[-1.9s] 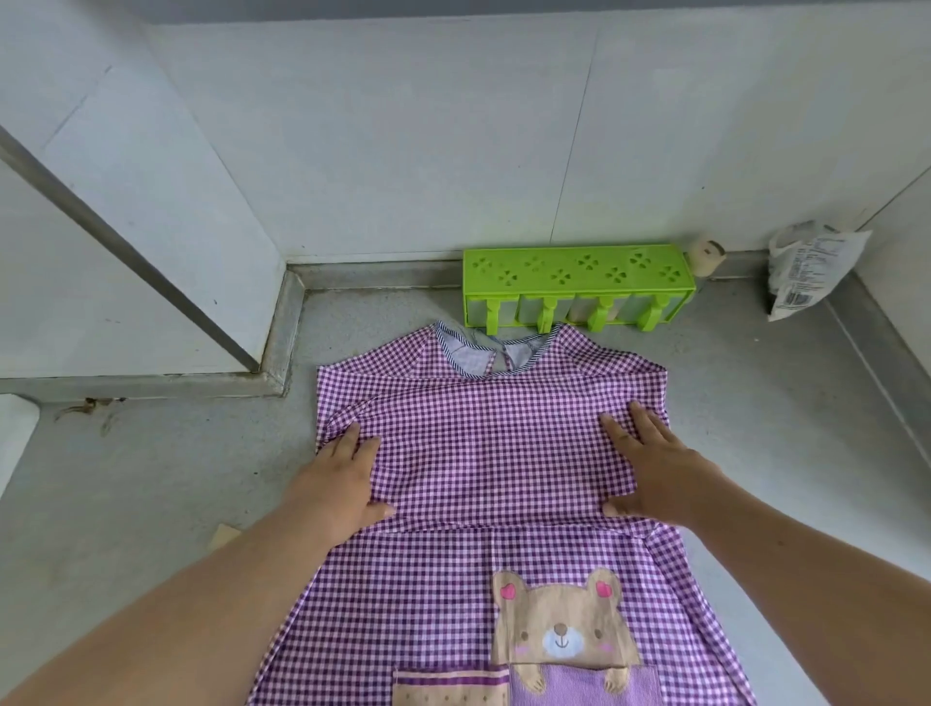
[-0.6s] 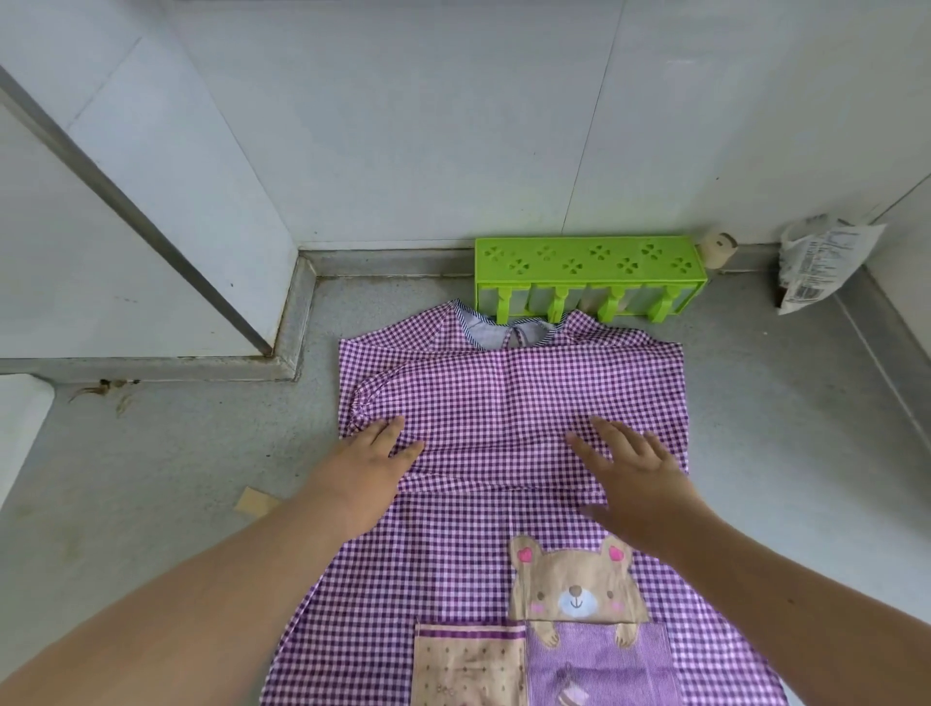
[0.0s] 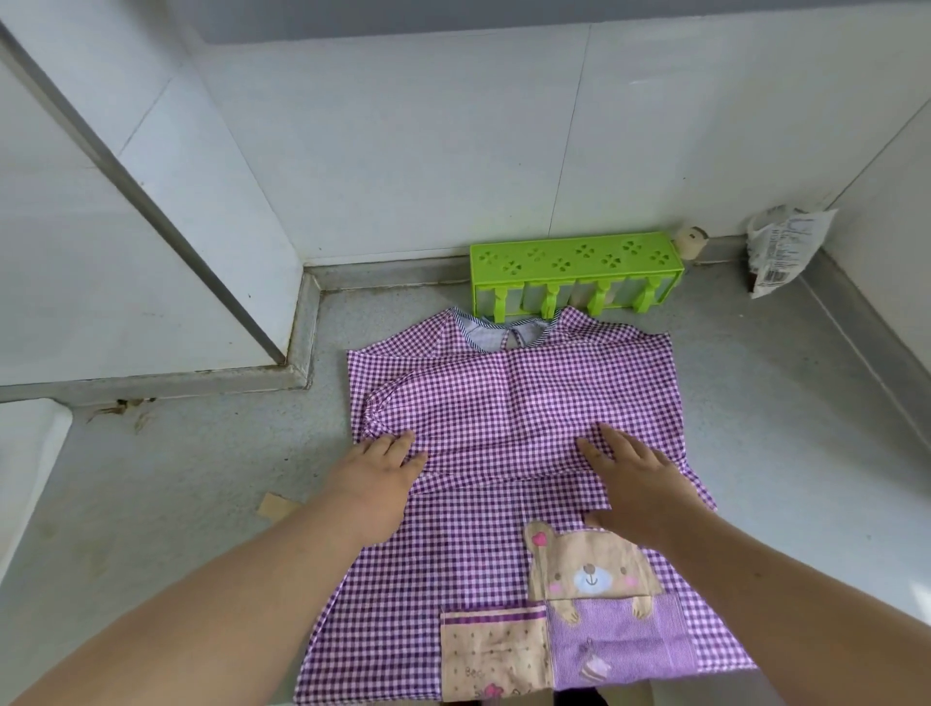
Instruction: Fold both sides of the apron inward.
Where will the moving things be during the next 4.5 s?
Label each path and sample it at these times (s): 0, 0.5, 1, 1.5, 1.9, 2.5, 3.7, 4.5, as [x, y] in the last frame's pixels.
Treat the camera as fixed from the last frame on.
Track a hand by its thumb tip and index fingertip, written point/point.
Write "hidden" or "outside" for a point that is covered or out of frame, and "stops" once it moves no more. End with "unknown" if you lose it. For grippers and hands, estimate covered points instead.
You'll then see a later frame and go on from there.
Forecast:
purple checkered apron: [516, 495] [520, 505] [535, 514] [532, 526] [536, 560] [549, 629] outside outside
left hand: [391, 498]/[424, 441] [389, 564]/[379, 485] [343, 681]/[302, 660] [309, 693]/outside [332, 641]/[333, 654] outside outside outside
right hand: [579, 508]/[579, 425] [644, 599]/[671, 522] [765, 658]/[811, 629] [758, 672]/[773, 695] [799, 611]/[772, 637] outside outside outside

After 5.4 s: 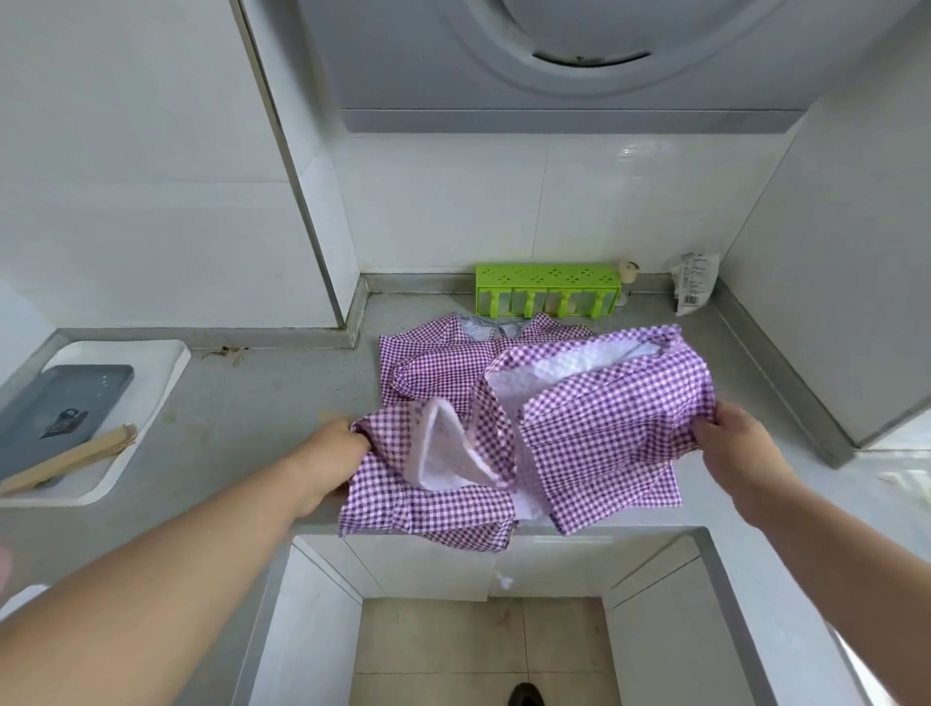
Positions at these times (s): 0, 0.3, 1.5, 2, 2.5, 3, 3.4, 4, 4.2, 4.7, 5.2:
purple checkered apron: [521, 429] [511, 451] [511, 413] [506, 402] [505, 415] [507, 421] [509, 427] [508, 420] stops
left hand: [374, 442]/[395, 445] [407, 467]/[417, 478] [384, 332]/[400, 320] [393, 311]/[399, 305] [394, 324]/[371, 306] [435, 391]/[432, 377] [459, 407]/[431, 370] [454, 425]/[454, 400] [447, 454]/[442, 438] [441, 508]/[457, 456] [446, 503]/[495, 499]
right hand: [698, 422]/[675, 421] [663, 450]/[646, 456] [637, 331]/[628, 329] [598, 306]/[597, 306] [602, 318]/[603, 315] [544, 373]/[548, 352] [534, 389]/[544, 346] [494, 406]/[487, 370] [506, 414]/[495, 379] [556, 530]/[550, 505] [560, 549]/[533, 524]

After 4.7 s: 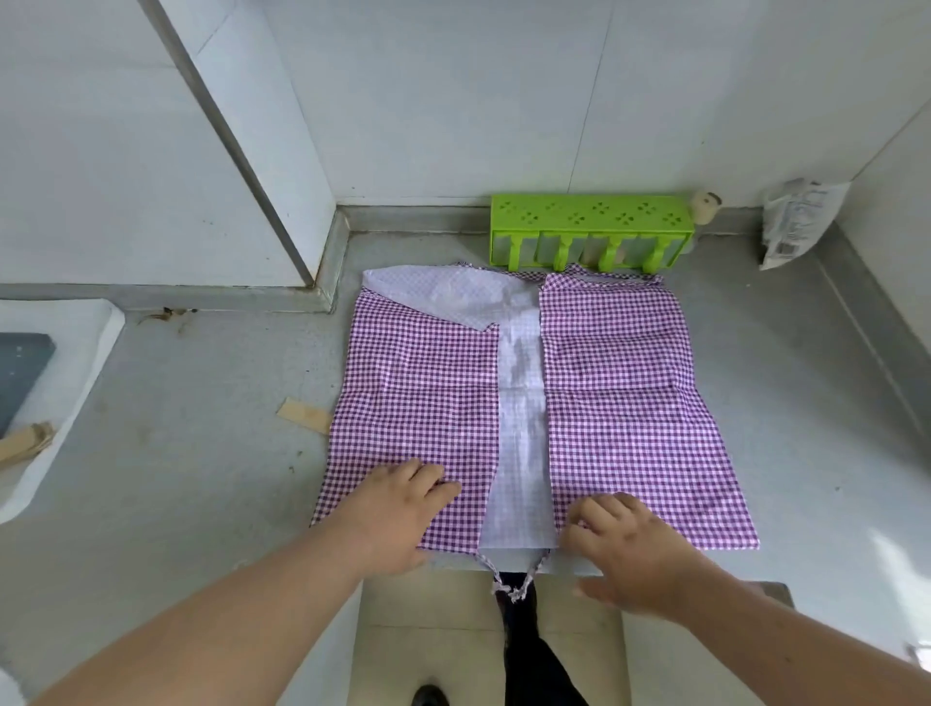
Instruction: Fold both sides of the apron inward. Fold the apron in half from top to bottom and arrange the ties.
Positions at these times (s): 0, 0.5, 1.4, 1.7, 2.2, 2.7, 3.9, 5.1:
purple checkered apron: [524, 415] [526, 412] [526, 413] [526, 413] [523, 407] [525, 385] [505, 466] [513, 467]
left hand: [435, 551]/[457, 476] [442, 544]/[506, 537] [462, 587]/[466, 575] [444, 566]/[470, 528] [395, 538]/[426, 510] [392, 488]/[399, 487] [385, 361]/[380, 375] [421, 440]/[412, 384]
right hand: [586, 594]/[579, 552] [589, 609]/[555, 579] [589, 595]/[575, 601] [600, 566]/[576, 525] [623, 504]/[615, 500] [640, 482]/[644, 489] [617, 386]/[615, 391] [479, 411]/[469, 399]

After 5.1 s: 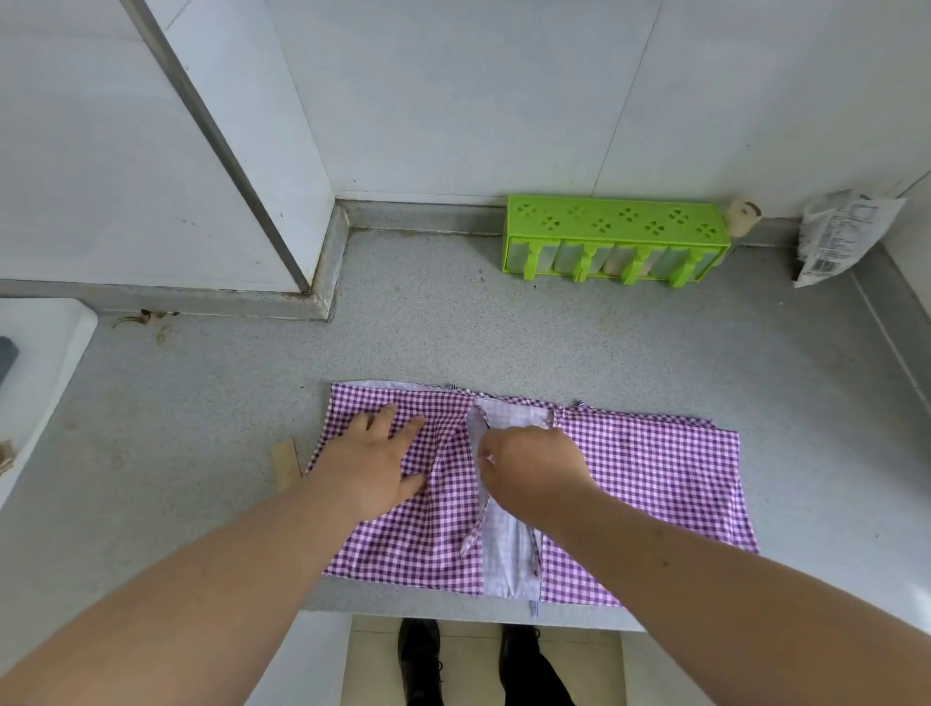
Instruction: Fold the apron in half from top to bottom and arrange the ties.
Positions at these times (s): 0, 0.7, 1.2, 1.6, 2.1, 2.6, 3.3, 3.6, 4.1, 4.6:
left hand: [427, 472]/[419, 407] [428, 475]/[419, 409] [432, 484]/[418, 410] [465, 487]/[464, 393] [480, 501]/[455, 396] [476, 501]/[455, 396] [510, 410]/[515, 393] [510, 421]/[504, 372] [524, 412]/[533, 379] [502, 369]/[475, 325]
right hand: [495, 445]/[482, 428] [476, 463]/[489, 471] [494, 461]/[507, 483] [564, 466]/[525, 432] [517, 435]/[517, 441] [555, 327]/[553, 332] [553, 424]/[546, 413] [549, 444]/[557, 390] [552, 433]/[549, 381] [548, 441]/[558, 375]

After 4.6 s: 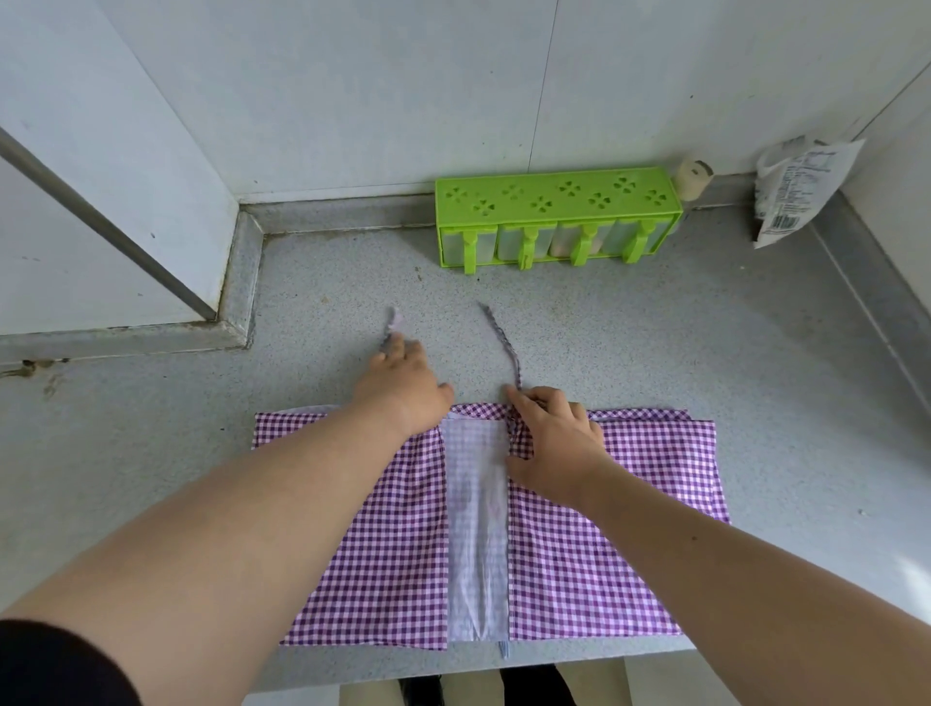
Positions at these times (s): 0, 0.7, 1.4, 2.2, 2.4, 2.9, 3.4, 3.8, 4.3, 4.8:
left hand: [447, 381]/[414, 333] [520, 536]/[532, 443] [522, 545]/[535, 445] [339, 498]/[314, 442] [302, 527]/[260, 477] [292, 537]/[278, 518] [287, 508]/[284, 512] [286, 454]/[294, 469] [294, 460]/[292, 465] [274, 471]/[280, 489]
right hand: [504, 457]/[510, 380] [551, 454]/[546, 403] [598, 484]/[628, 424] [479, 542]/[510, 448] [471, 549]/[502, 445] [469, 562]/[504, 446] [457, 441]/[459, 457] [432, 428]/[448, 450] [432, 418]/[442, 415] [450, 416]/[450, 401]

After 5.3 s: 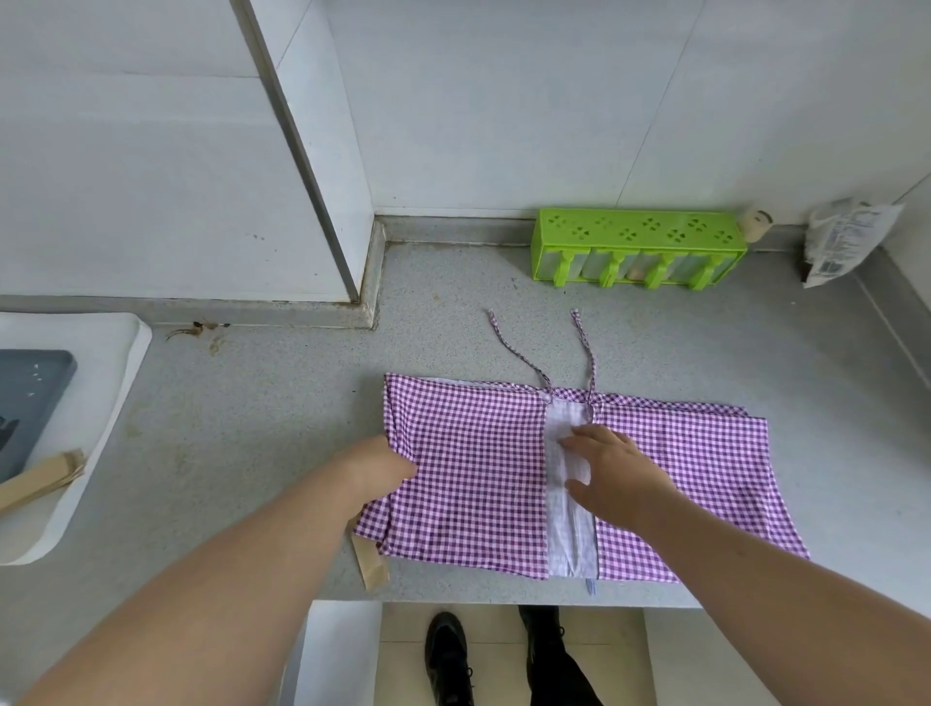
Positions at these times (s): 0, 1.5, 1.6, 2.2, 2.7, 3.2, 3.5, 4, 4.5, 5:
purple checkered apron: [576, 480] [626, 477] [623, 477] [621, 485] [618, 488] [617, 484] stops
left hand: [414, 465]/[419, 469] [580, 479]/[565, 479] [574, 493]/[562, 473] [564, 531]/[582, 424] [551, 547]/[578, 427] [553, 548]/[580, 429] [551, 548]/[576, 427] [558, 546]/[579, 429] [508, 414]/[512, 376] [523, 408]/[526, 406]
right hand: [565, 478]/[559, 432] [669, 488]/[677, 477] [671, 494]/[678, 481] [692, 512]/[692, 454] [642, 525]/[669, 463] [599, 455]/[617, 396] [641, 435]/[651, 390] [602, 492]/[640, 427] [603, 472]/[638, 421] [603, 471]/[638, 422]

